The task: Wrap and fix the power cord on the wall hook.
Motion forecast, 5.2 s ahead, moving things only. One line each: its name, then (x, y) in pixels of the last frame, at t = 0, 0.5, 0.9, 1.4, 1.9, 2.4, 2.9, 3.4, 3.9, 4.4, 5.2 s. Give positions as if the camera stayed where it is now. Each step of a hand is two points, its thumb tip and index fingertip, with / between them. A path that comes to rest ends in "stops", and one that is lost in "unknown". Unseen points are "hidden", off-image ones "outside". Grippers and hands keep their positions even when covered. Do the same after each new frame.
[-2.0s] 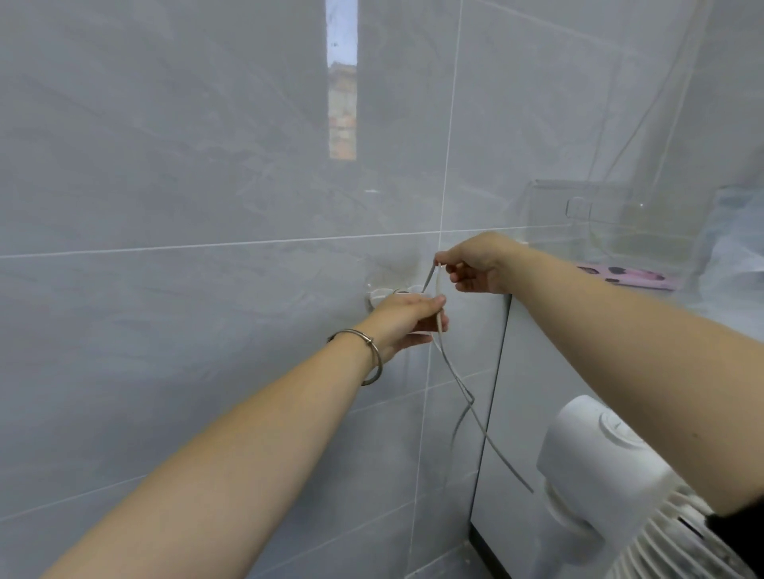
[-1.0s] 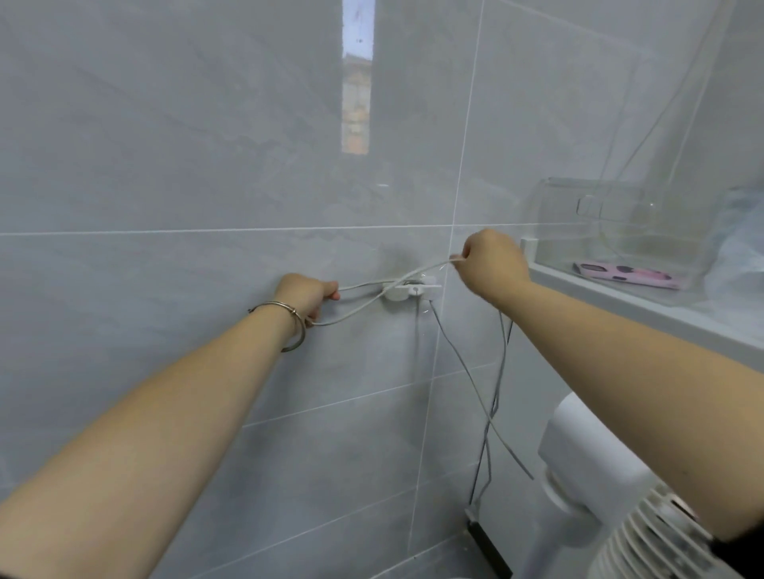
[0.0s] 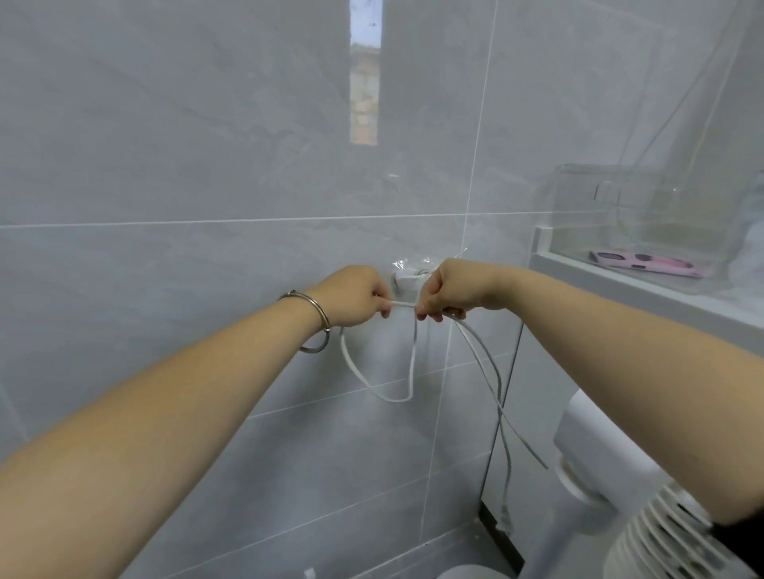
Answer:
white power cord with plug: (403, 306) (423, 396) (396, 372) (439, 416) (425, 383) (409, 300) (407, 270) (420, 273) (429, 325) (456, 312) (461, 268)
left hand: (386, 300)/(388, 314) (397, 324)/(400, 327) (363, 318)/(366, 311) (306, 309)/(311, 310) (340, 329)/(360, 333) (411, 315)/(416, 308) (381, 278)/(379, 282) (385, 302)/(388, 304) (420, 315)/(429, 327) (433, 306)/(443, 297) (427, 300)/(439, 286)
right hand: (415, 312)/(422, 320) (414, 312)/(425, 326) (438, 303)/(438, 317) (409, 306)/(402, 320) (437, 297)/(433, 303) (436, 284)/(415, 282) (443, 272)/(430, 264) (444, 283)/(422, 271) (461, 268)/(447, 265) (472, 305)/(465, 311) (471, 263)/(483, 275)

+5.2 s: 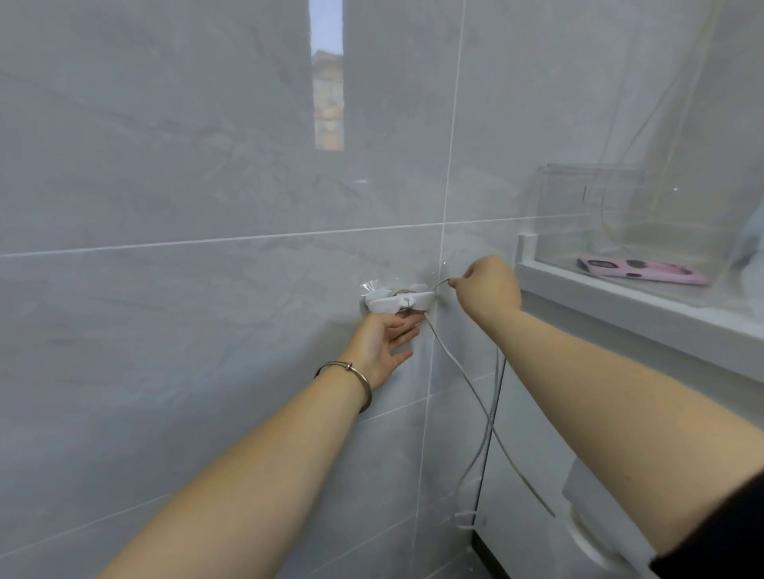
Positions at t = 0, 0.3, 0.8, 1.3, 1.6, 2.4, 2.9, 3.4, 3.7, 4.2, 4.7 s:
white power cord with plug: (441, 285) (434, 275) (464, 313) (448, 350) (420, 380) (365, 353) (332, 294) (336, 320) (338, 296) (342, 303) (359, 320)
left hand: (404, 326)/(417, 308) (394, 326)/(410, 312) (399, 325)/(414, 322) (440, 342)/(438, 319) (400, 330)/(415, 341) (280, 350)/(295, 341) (291, 344)/(291, 347) (282, 337)/(291, 339) (277, 307)/(283, 305) (287, 325)/(295, 314) (346, 328)/(344, 330)
right hand: (451, 279)/(466, 292) (449, 257)/(477, 269) (435, 253)/(435, 262) (418, 268)/(416, 271) (428, 296)/(417, 305) (436, 333)/(446, 331) (350, 345)/(271, 329) (396, 384)/(372, 397) (422, 333)/(397, 336) (402, 330)/(391, 289) (410, 316)/(384, 294)

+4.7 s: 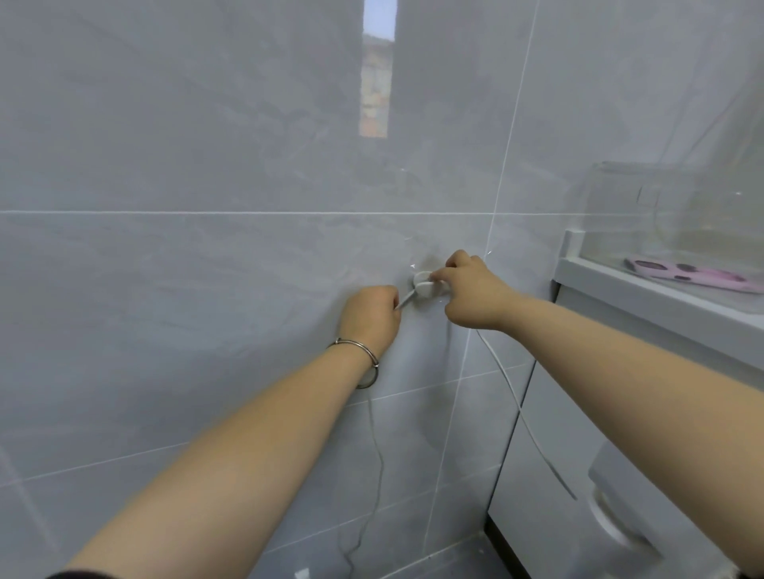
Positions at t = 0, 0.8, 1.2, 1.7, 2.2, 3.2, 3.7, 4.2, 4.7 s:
white power cord with plug: (406, 298) (458, 321) (474, 316) (484, 284) (473, 260) (489, 303) (438, 348) (404, 285) (391, 294)
left hand: (393, 305)/(390, 307) (447, 318)/(457, 316) (458, 316)/(467, 300) (454, 313)/(462, 296) (436, 296)/(444, 252) (499, 333)/(509, 332) (407, 301)/(423, 304) (347, 317)/(340, 329) (333, 311)/(330, 314)
right hand: (455, 298)/(431, 276) (494, 309)/(489, 314) (496, 300)/(473, 327) (495, 284)/(515, 296) (484, 238)/(497, 258) (485, 219)/(465, 240) (465, 369)/(449, 366) (446, 244)/(468, 257) (428, 321)/(435, 323)

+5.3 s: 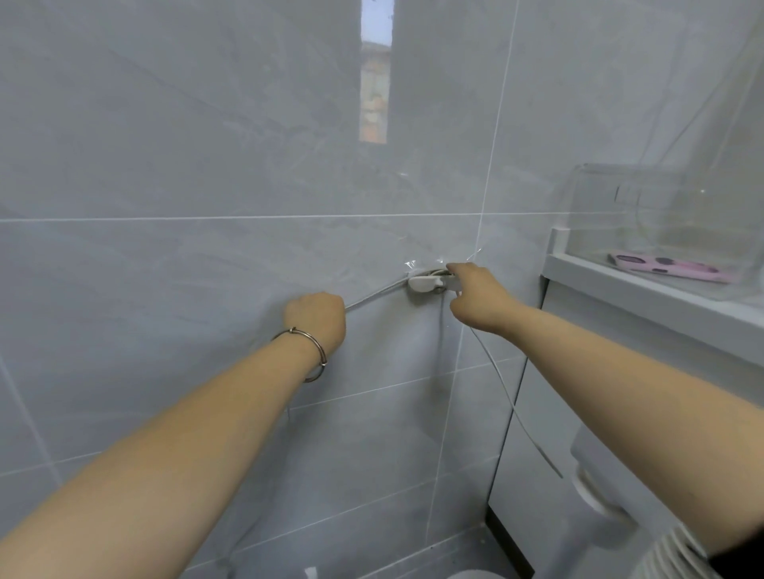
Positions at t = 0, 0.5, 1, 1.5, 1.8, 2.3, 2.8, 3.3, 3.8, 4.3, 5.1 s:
white power cord with plug: (394, 286) (401, 303) (423, 297) (435, 302) (458, 300) (467, 294) (463, 264) (480, 289) (446, 334) (400, 277) (400, 273)
left hand: (322, 311)/(326, 308) (370, 361)/(380, 373) (406, 308)/(401, 312) (434, 319)/(445, 322) (449, 314)/(455, 302) (449, 313)/(462, 293) (439, 309)/(450, 293) (453, 340)/(477, 316) (446, 313)/(451, 327) (351, 302)/(357, 316) (338, 278)/(336, 301)
right hand: (460, 298)/(449, 267) (455, 304)/(433, 270) (461, 298)/(431, 273) (497, 288)/(485, 286) (491, 313)/(483, 319) (492, 306)/(495, 314) (478, 241)/(495, 264) (463, 238)/(446, 237) (466, 272)/(454, 276) (467, 368)/(448, 377) (474, 391)/(470, 390)

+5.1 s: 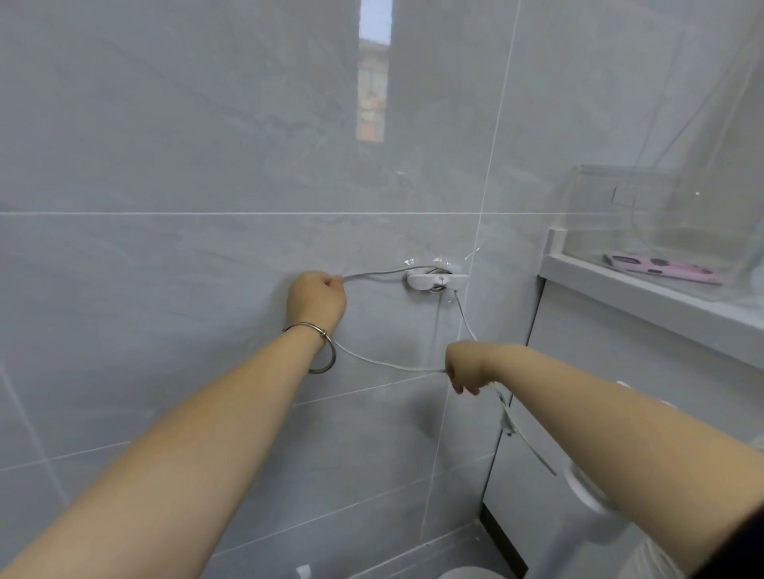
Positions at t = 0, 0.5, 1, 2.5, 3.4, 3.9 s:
white power cord with plug: (400, 271) (401, 274) (396, 271) (433, 305) (456, 291) (450, 288)
left hand: (338, 276)/(336, 298) (335, 281)/(331, 304) (340, 287)/(335, 307) (444, 318)/(455, 321) (438, 296)/(450, 291) (428, 297)/(435, 289)
right hand: (472, 389)/(467, 388) (441, 307)/(430, 311) (445, 306)/(440, 257) (489, 318)/(484, 324) (491, 285)/(492, 294) (495, 259)/(493, 262)

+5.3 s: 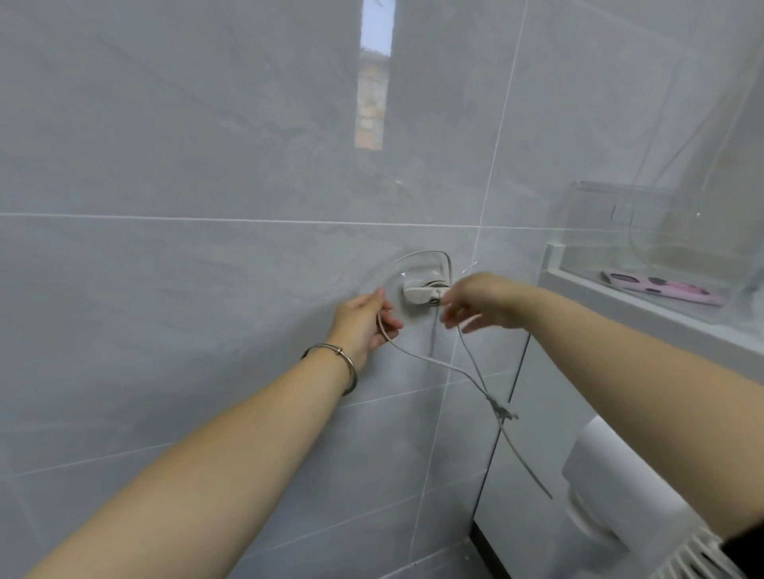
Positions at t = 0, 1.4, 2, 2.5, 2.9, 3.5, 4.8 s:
white power cord with plug: (418, 355) (414, 286) (422, 274) (417, 285) (422, 288) (420, 306) (456, 311)
left hand: (381, 289)/(390, 306) (397, 304)/(400, 304) (386, 267)/(389, 271) (369, 289)/(373, 287) (379, 304)/(382, 302) (395, 318)/(394, 323) (433, 313)/(451, 308)
right hand: (445, 303)/(440, 308) (442, 318)/(431, 275) (448, 314)/(443, 274) (450, 314)/(436, 276) (451, 314)/(430, 277) (455, 299)/(430, 283) (478, 323)/(464, 333)

